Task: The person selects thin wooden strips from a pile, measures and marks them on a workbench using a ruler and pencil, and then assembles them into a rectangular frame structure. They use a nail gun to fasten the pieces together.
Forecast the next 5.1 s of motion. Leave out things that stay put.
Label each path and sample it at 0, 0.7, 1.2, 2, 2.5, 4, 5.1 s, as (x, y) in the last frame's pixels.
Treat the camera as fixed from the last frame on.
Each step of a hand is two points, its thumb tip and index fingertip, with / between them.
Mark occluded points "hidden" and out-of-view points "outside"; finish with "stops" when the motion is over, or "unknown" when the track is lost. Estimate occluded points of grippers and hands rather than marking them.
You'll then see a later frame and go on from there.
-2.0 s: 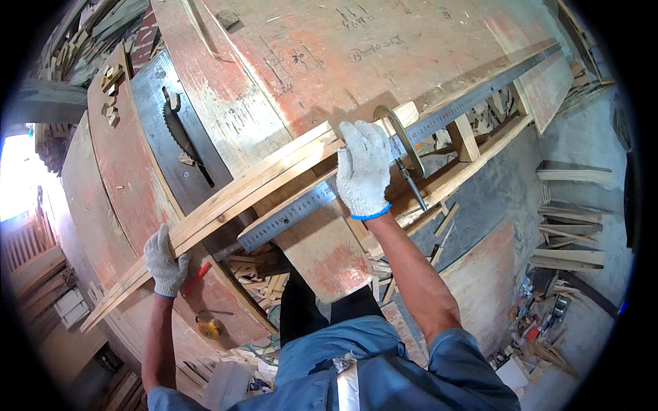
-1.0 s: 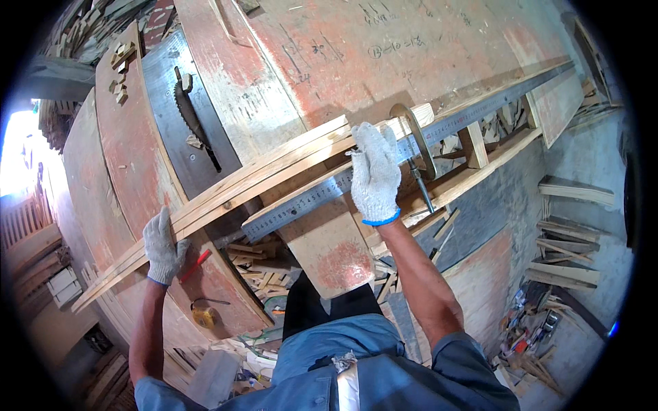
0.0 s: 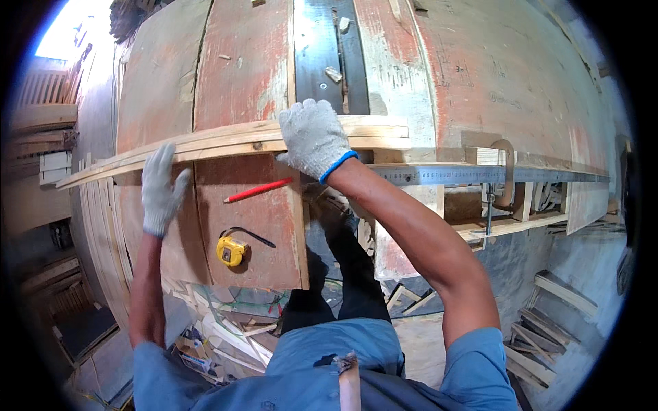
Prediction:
long bundle of wooden strips: (221, 142) (216, 143) (205, 146) (206, 147) (214, 145) (203, 110) (203, 100)
left hand: (179, 178)/(171, 152) (355, 246)/(374, 248) (362, 236)/(378, 227) (303, 319)/(312, 311) (185, 164)/(180, 133) (159, 140)/(157, 109) (158, 130)/(157, 100)
right hand: (283, 154)/(294, 128) (293, 154)/(303, 127) (294, 154)/(304, 128) (294, 158)/(302, 131) (294, 152)/(303, 129) (248, 119)/(260, 95) (247, 104)/(258, 81)

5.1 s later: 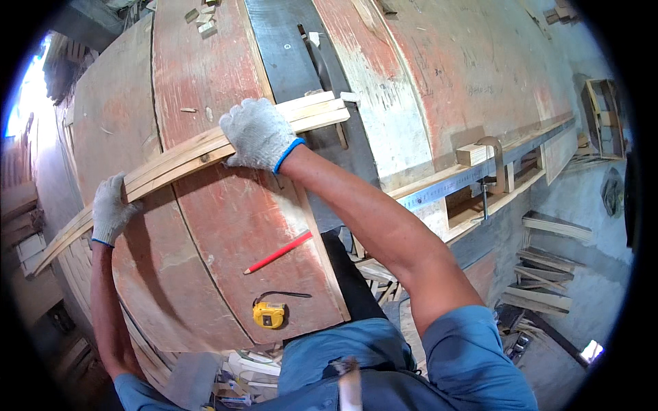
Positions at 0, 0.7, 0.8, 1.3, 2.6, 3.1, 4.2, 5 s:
long bundle of wooden strips: (175, 164) (173, 151) (173, 150) (175, 160) (268, 152) (245, 164) (243, 150) (288, 144)
red carpenter pencil: (278, 253) (278, 253) (278, 253) (278, 253) (278, 253) (278, 253) (312, 256) (371, 324)
yellow tape measure: (269, 314) (269, 314) (269, 314) (269, 314) (269, 314) (269, 314) (269, 314) (286, 340)
left hand: (134, 207)/(121, 175) (134, 199)/(121, 168) (134, 198)/(121, 168) (133, 212)/(122, 186) (201, 227)/(190, 204) (243, 212)/(230, 182) (241, 213)/(224, 179) (280, 339)/(291, 315)
right hand: (229, 159)/(234, 130) (227, 148)/(232, 118) (227, 147)/(231, 116) (227, 181)/(235, 153) (448, 136)/(452, 117) (290, 294)/(287, 285) (317, 262)/(324, 257) (346, 324)/(341, 323)

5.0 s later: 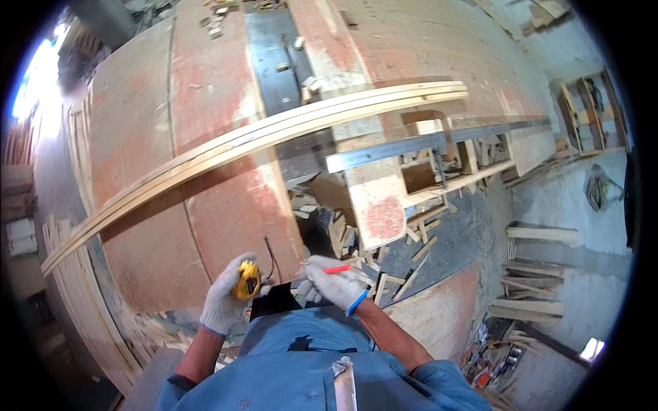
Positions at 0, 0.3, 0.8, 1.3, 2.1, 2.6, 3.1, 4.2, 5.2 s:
red carpenter pencil: (329, 270) (320, 251) (351, 215) (489, 108) (470, 90) (489, 100) (406, 107) (333, 110) (325, 115)
yellow tape measure: (246, 281) (286, 276) (320, 246) (192, 254) (201, 195) (220, 183) hidden hidden hidden
left hand: (237, 269)/(253, 258) (298, 276)/(291, 261) (331, 252)/(326, 238) (201, 232)/(202, 240) (207, 174)/(202, 188) (225, 159)/(216, 170) (229, 157)/(221, 165) stops
right hand: (304, 269)/(301, 272) (302, 259)/(297, 267) (340, 238)/(343, 243) (479, 102)/(481, 109) (460, 88)/(462, 98) (487, 87)/(479, 92) (405, 97)/(395, 107) (315, 109)/(309, 113) (305, 114)/(303, 122)

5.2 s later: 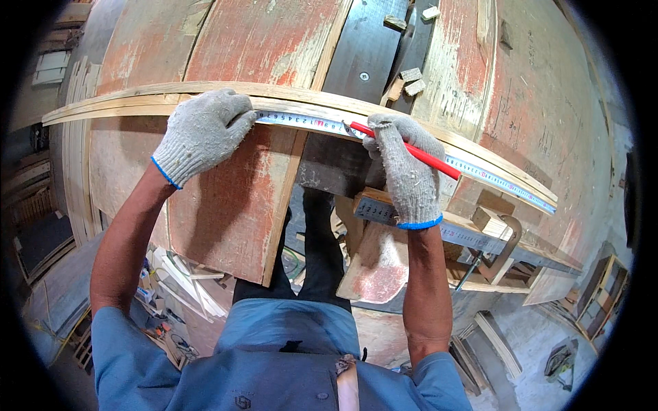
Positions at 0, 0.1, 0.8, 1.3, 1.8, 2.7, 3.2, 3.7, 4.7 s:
long bundle of wooden strips: (298, 105) (298, 105) (298, 105) (298, 105) (298, 105) (302, 95) (306, 104) (315, 96) (330, 80)
red carpenter pencil: (403, 149) (403, 146) (423, 184) (454, 289) (223, 270) (195, 223) stops
yellow tape measure: hidden hidden hidden (219, 235) (156, 229) (147, 212) stops
left hand: (248, 116)/(238, 115) (248, 115)/(237, 115) (249, 117)/(240, 116) (249, 212)/(250, 210) (173, 217)/(174, 214) (174, 118)/(179, 67) (171, 113)/(179, 74) (191, 96)/(204, 57) (195, 77)/(210, 38)
right hand: (379, 122)/(371, 126) (379, 122)/(371, 125) (413, 152)/(393, 145) (478, 266)/(453, 263) (220, 243)/(215, 258) (439, 187)/(478, 157) (417, 154)/(433, 129) (437, 164)/(456, 142) (443, 144)/(461, 125)

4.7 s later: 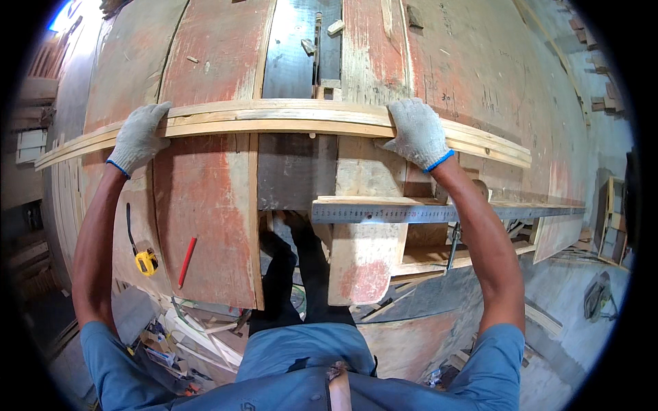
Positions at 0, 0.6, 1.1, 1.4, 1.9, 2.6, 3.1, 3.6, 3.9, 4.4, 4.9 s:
long bundle of wooden strips: (278, 116) (271, 113) (264, 112) (264, 116) (264, 107) (264, 102) (260, 96) (175, 87) (170, 88) (178, 89) (167, 127)
short bundle of wooden strips: hidden hidden hidden hidden hidden hidden hidden (429, 97) (430, 113) (434, 146) (456, 170)
left hand: (162, 141)/(167, 105) (163, 135)/(167, 102) (168, 134)/(170, 102) (167, 137)/(171, 103) (169, 127)/(173, 92) (170, 124)/(175, 89) (173, 113)/(175, 82) (176, 97)/(178, 69) (174, 101)/(175, 75) (171, 105)/(174, 77) (162, 143)/(167, 116)
right hand: (385, 139)/(393, 115) (386, 133)/(393, 106) (390, 136)/(395, 106) (390, 138)/(397, 112) (396, 131)/(398, 100) (399, 121)/(397, 90) (406, 120)/(399, 85) (393, 97)/(402, 75) (391, 117)/(399, 93) (398, 147)/(400, 130) (425, 162)/(428, 155)

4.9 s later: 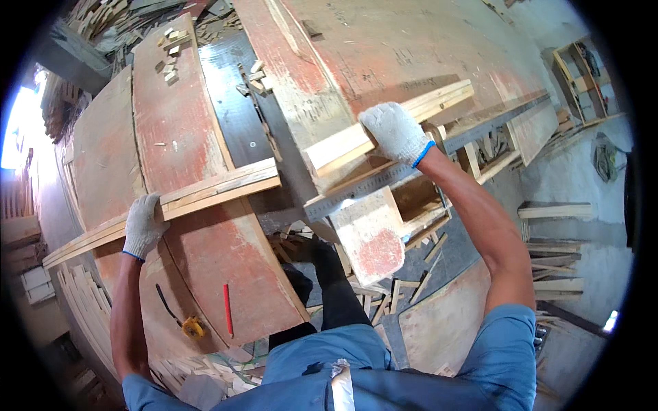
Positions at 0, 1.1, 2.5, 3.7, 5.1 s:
long bundle of wooden strips: (159, 211) (143, 218) (174, 214) (216, 213) (249, 199)
short bundle of wooden strips: (396, 123) (372, 234) (334, 272) (318, 298) (318, 298)
single thin wooden strip: hidden hidden hidden (328, 147) (264, 169)
left hand: (163, 222)/(158, 198) (169, 214)/(164, 195) (185, 225)/(179, 196) (259, 213)/(249, 185) (223, 193)/(215, 181)
right hand: (373, 133)/(371, 126) (385, 285)/(386, 244) (364, 254)/(373, 251) (354, 130)/(362, 134) (311, 164)/(321, 151)

